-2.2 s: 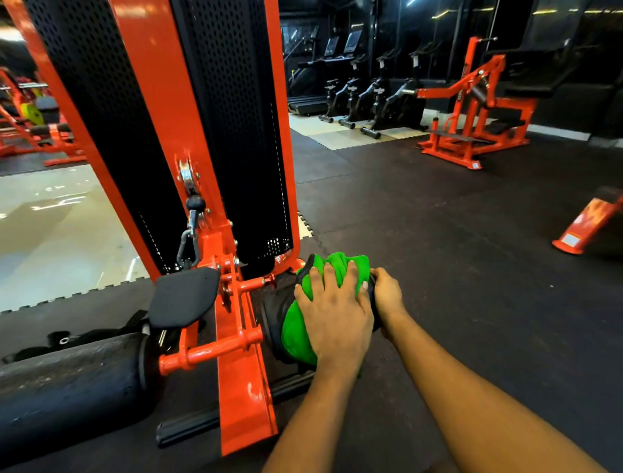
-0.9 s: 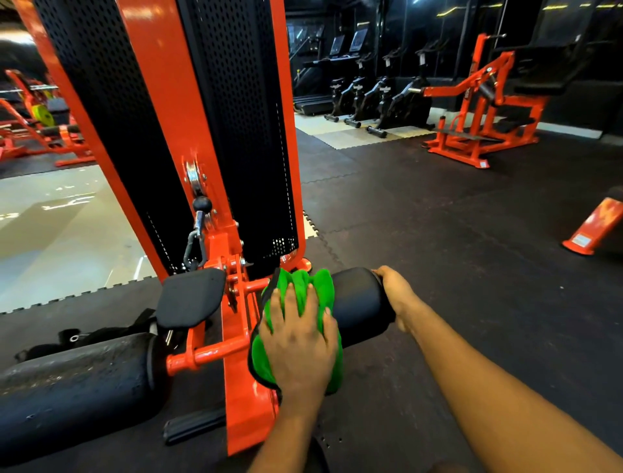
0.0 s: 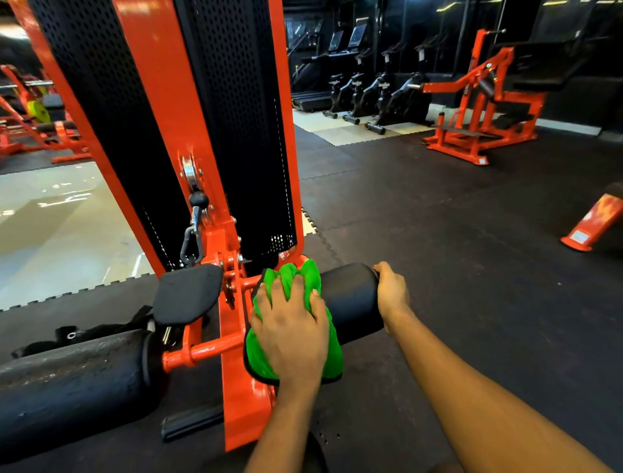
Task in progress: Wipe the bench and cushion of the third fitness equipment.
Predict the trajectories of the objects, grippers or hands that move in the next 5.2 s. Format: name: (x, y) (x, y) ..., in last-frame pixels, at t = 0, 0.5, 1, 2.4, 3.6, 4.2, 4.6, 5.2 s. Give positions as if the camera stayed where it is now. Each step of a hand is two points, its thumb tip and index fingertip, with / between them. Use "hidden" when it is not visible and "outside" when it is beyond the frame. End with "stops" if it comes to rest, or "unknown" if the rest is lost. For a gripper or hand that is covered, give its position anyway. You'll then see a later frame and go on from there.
green microfiber cloth: (293, 324) (317, 307) (337, 286) (298, 313) (299, 297) (323, 289) (325, 306) (312, 289)
left hand: (313, 298)/(301, 290) (346, 281)/(337, 271) (350, 255)/(335, 262) (300, 271)/(291, 274) (315, 261)/(302, 267) (347, 258)/(336, 260) (356, 294)/(342, 285) (325, 258)/(314, 262)

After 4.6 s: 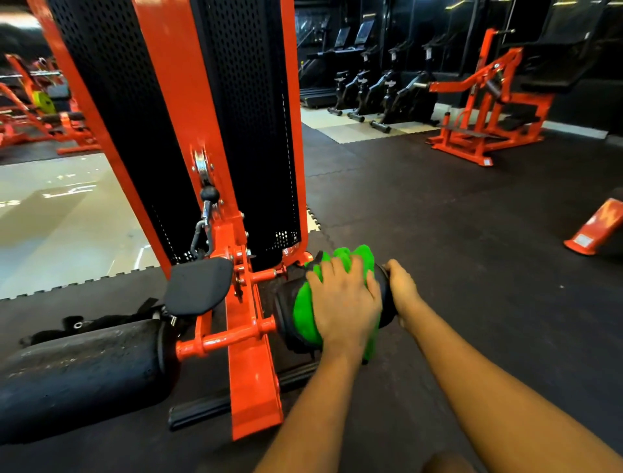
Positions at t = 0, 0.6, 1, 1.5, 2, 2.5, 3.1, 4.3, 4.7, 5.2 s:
green microfiber cloth: (334, 300) (320, 284) (305, 316) (303, 306) (312, 311) (312, 312) (102, 367) (94, 380) (92, 384) (115, 371)
left hand: (364, 289)/(350, 281) (335, 254)/(322, 258) (319, 280)/(309, 277) (318, 272)/(310, 272) (335, 275)/(323, 272) (334, 278)/(327, 275) (80, 314)/(87, 294) (5, 344)/(32, 322) outside/(38, 345) (10, 356)/(45, 351)
right hand: (382, 264)/(373, 278) (385, 264)/(377, 280) (389, 266)/(377, 280) (384, 264)/(373, 281) (387, 265)/(379, 280) (403, 276)/(396, 287) (225, 327)/(212, 326) (158, 327)/(161, 316) (51, 353)/(102, 320) (79, 326)/(119, 319)

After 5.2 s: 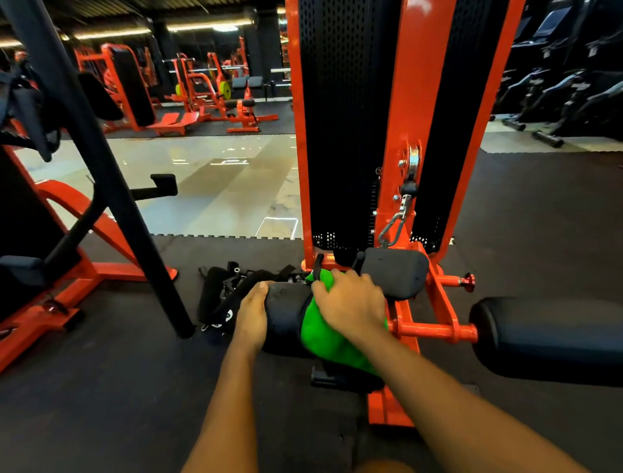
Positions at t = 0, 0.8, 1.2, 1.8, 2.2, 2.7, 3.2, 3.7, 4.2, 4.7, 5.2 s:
green microfiber cloth: (333, 324) (338, 324) (333, 321) (319, 321) (282, 320) (282, 309) (255, 325) (288, 354) (230, 352) (245, 381) (231, 345)
left hand: (265, 285)/(286, 289) (264, 287)/(283, 290) (263, 286)/(282, 290) (341, 282)/(321, 280) (286, 290)/(285, 281) (286, 276)/(279, 269) (236, 292)/(247, 276) (247, 310)/(253, 287) (204, 295)/(218, 291) (205, 298)/(212, 295) (203, 258)/(199, 257)
right hand: (319, 279)/(335, 282) (312, 287)/(326, 286) (297, 294)/(313, 289) (358, 285)/(350, 293) (360, 286)/(346, 291) (363, 284)/(348, 290) (279, 293)/(282, 261) (294, 284)/(302, 258) (298, 326)/(308, 310) (308, 311)/(306, 301) (320, 268)/(321, 265)

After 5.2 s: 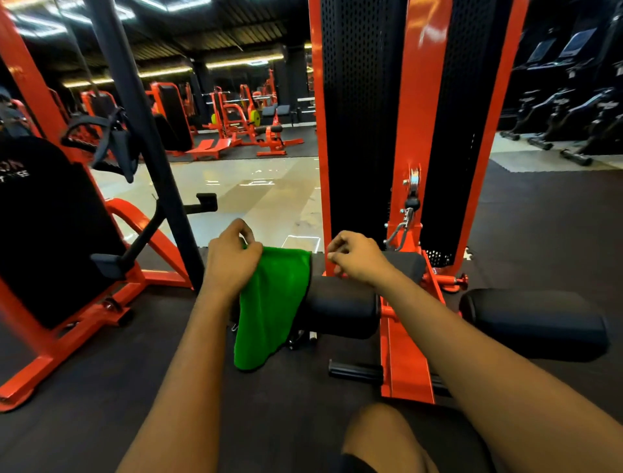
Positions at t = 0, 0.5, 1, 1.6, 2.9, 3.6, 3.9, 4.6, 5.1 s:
green microfiber cloth: (271, 302) (320, 309) (314, 297) (309, 302) (349, 308) (351, 304) (350, 299) (351, 302) (355, 305)
left hand: (254, 244)/(252, 243) (326, 278)/(307, 266) (329, 270)/(315, 271) (326, 278)/(317, 271) (296, 272)/(306, 280) (295, 272)/(303, 276) (293, 274)/(304, 276) (290, 280)/(300, 274) (290, 278)/(303, 274)
right hand: (333, 257)/(333, 255) (374, 275)/(371, 283) (371, 277)/(366, 283) (372, 281)/(364, 280) (331, 284)/(335, 276) (337, 267)/(343, 273) (336, 266)/(343, 273) (329, 269)/(338, 276) (330, 292)/(340, 277)

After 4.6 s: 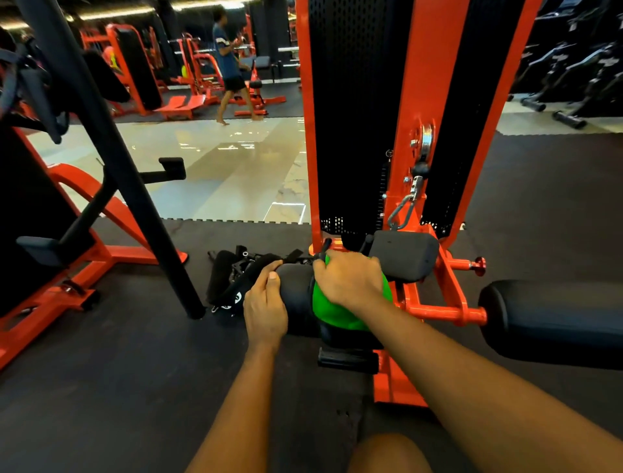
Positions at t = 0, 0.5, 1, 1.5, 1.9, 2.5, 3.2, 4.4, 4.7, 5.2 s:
green microfiber cloth: (349, 298) (355, 304) (341, 289) (349, 302) (340, 296) (350, 305) (293, 302) (288, 299) (285, 302) (279, 295)
left hand: (271, 274)/(283, 264) (271, 272)/(287, 264) (270, 272)/(287, 266) (269, 273)/(285, 266) (272, 272)/(284, 262) (337, 261)/(316, 260) (325, 267)/(314, 250) (325, 275)/(313, 263) (315, 273)/(307, 261) (307, 260)/(303, 254)
right hand: (321, 257)/(331, 264) (323, 289)/(335, 268) (316, 251)/(323, 261) (311, 279)/(324, 265) (305, 260)/(316, 265) (377, 276)/(364, 270) (379, 269)/(364, 269) (380, 273)/(370, 271) stops

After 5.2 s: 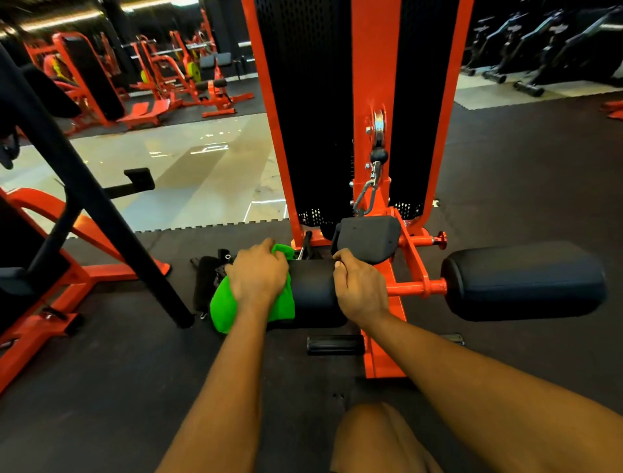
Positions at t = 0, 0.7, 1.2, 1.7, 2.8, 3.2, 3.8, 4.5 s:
green microfiber cloth: (253, 293) (253, 293) (255, 300) (259, 293) (307, 292) (305, 289) (314, 284) (310, 271)
left hand: (275, 255)/(272, 250) (277, 248)/(273, 249) (287, 285)/(279, 264) (288, 253)/(284, 257) (321, 228)/(320, 240) (251, 256)/(262, 261) (248, 261)/(265, 261) (247, 266)/(262, 259)
right hand: (341, 262)/(339, 260) (338, 269)/(333, 259) (338, 262)/(334, 259) (340, 265)/(335, 257) (375, 258)/(363, 253) (272, 272)/(300, 248) (302, 263)/(306, 252) (290, 244)/(305, 252)

